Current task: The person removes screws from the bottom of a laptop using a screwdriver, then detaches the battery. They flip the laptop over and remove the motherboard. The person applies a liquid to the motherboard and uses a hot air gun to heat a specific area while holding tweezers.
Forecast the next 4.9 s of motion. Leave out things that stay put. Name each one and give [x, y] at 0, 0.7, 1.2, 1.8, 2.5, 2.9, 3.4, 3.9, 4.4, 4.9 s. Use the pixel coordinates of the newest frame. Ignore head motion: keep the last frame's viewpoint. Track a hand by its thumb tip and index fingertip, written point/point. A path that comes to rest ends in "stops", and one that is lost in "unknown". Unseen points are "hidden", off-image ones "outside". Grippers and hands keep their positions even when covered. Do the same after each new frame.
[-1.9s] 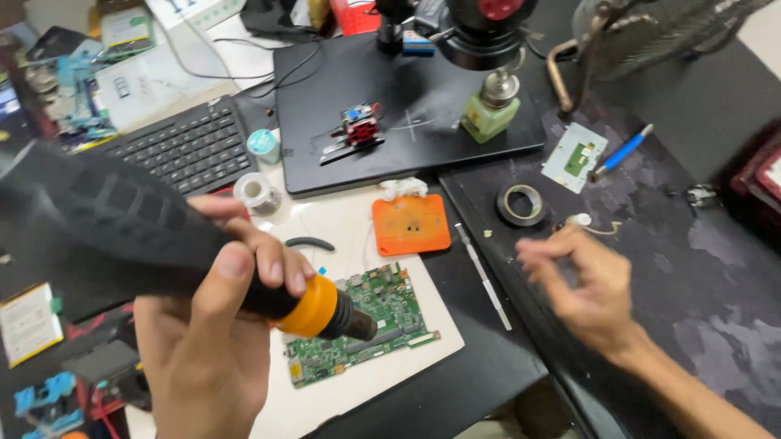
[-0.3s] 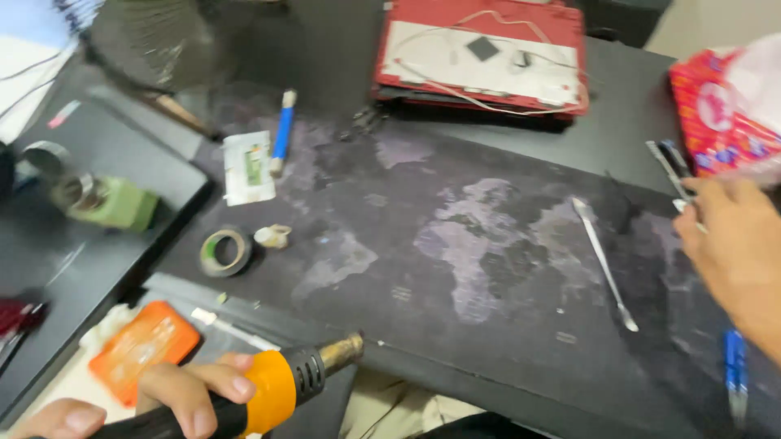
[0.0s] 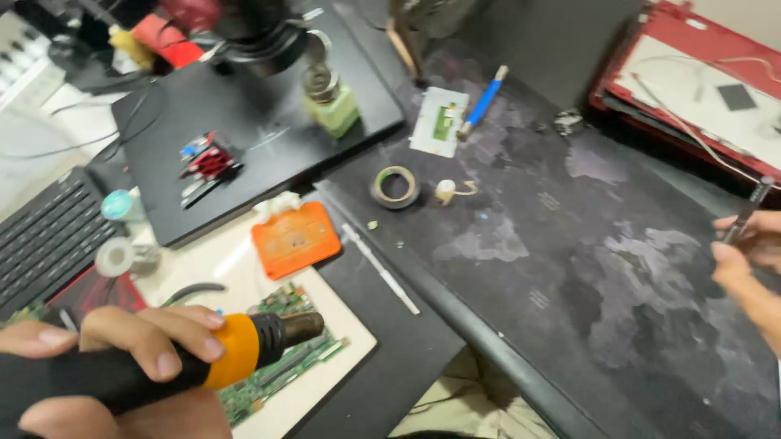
black and orange hot air gun: [122, 376] [5, 337] [60, 315] [67, 312] [26, 325] [32, 320] [99, 307] [95, 305] [107, 303] [102, 307]
metal tweezers: [744, 217] [320, 213] [320, 211] [319, 216] [321, 219] [330, 243] [340, 261] [344, 248] [345, 237] [345, 239]
tiny black chip: [295, 249] [295, 249] hidden hidden [293, 250] [303, 285] [310, 283] [316, 281] stops
left hand: [49, 411]/[92, 354] [24, 334]/[40, 302] [67, 325]/[79, 282] [70, 322]/[86, 281] [40, 332]/[61, 287] [50, 328]/[76, 283] [150, 296]/[132, 278] [150, 294]/[130, 275] [159, 293]/[138, 272] [162, 290]/[132, 275]
right hand: [717, 251]/[723, 227] [317, 231]/[314, 206] [315, 228]/[313, 205] [316, 232]/[314, 212] [318, 234]/[316, 215] [331, 258]/[327, 240] [343, 277]/[334, 257] [354, 240]/[342, 237] [347, 246]/[345, 227] [348, 249]/[344, 230]

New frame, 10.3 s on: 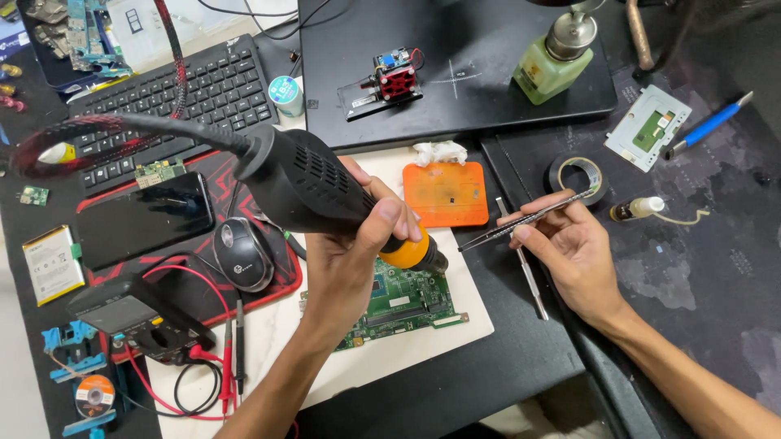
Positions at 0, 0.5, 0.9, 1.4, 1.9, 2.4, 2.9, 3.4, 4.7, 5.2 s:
right hand: [524, 233]/[527, 211] [515, 236]/[517, 216] [507, 238]/[511, 216] [514, 237]/[519, 216] stops

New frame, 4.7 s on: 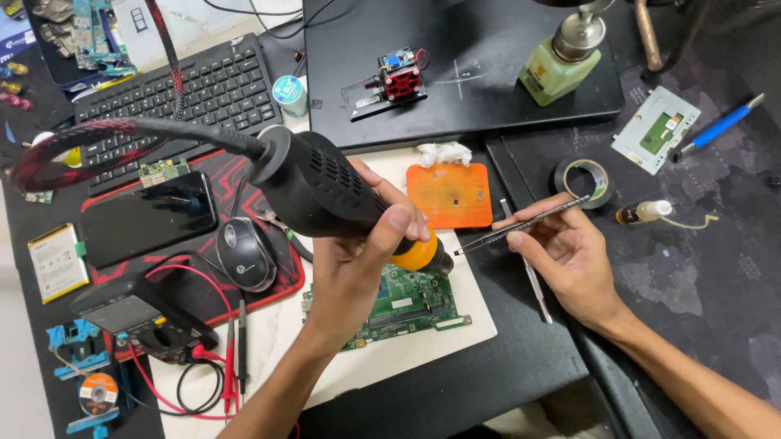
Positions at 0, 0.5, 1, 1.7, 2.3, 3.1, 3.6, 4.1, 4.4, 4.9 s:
metal tweezers: [524, 224] [523, 223] [523, 223] [523, 223] [524, 223] [523, 225] [523, 224] [521, 228] [512, 239] [507, 247]
right hand: [518, 240]/[523, 216] [517, 240]/[523, 217] [517, 240]/[523, 217] [518, 239]/[523, 217] [517, 240]/[523, 217] [518, 241]/[523, 217] [518, 241]/[522, 219] [514, 245]/[519, 222] [503, 254]/[508, 232] [494, 263]/[497, 240]

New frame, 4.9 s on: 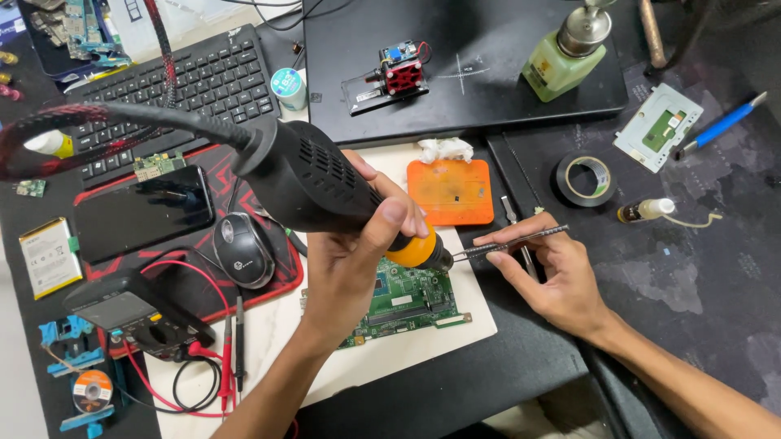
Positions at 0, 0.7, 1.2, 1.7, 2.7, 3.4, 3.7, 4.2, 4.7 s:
metal tweezers: [509, 244] [507, 246] [507, 247] [509, 245] [523, 188] [518, 229] [510, 236] stops
tiny black chip: [456, 198] [456, 198] [456, 198] [456, 198] [456, 198] [450, 248] hidden hidden hidden
right hand: [496, 260]/[498, 237] [494, 261]/[494, 240] [493, 262]/[495, 241] [494, 262]/[497, 239] [510, 200]/[520, 182] [509, 243]/[515, 221] [499, 251]/[502, 229] [497, 255]/[500, 233] [497, 257]/[498, 237]

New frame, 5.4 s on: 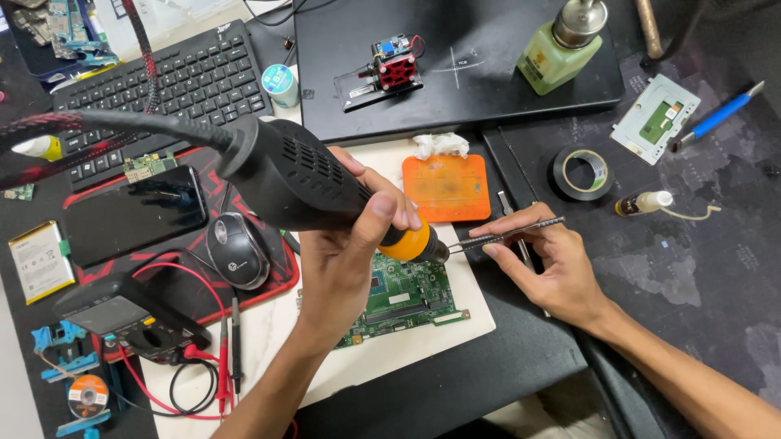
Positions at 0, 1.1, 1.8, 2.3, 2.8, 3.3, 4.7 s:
metal tweezers: [505, 234] [515, 222] [516, 222] [514, 221] [510, 226] [505, 234] [506, 234]
right hand: [492, 251]/[493, 229] [504, 237]/[509, 216] [502, 237]/[511, 216] [502, 236]/[507, 215] [500, 241]/[506, 220] [495, 248]/[495, 230] [493, 251]/[491, 232]

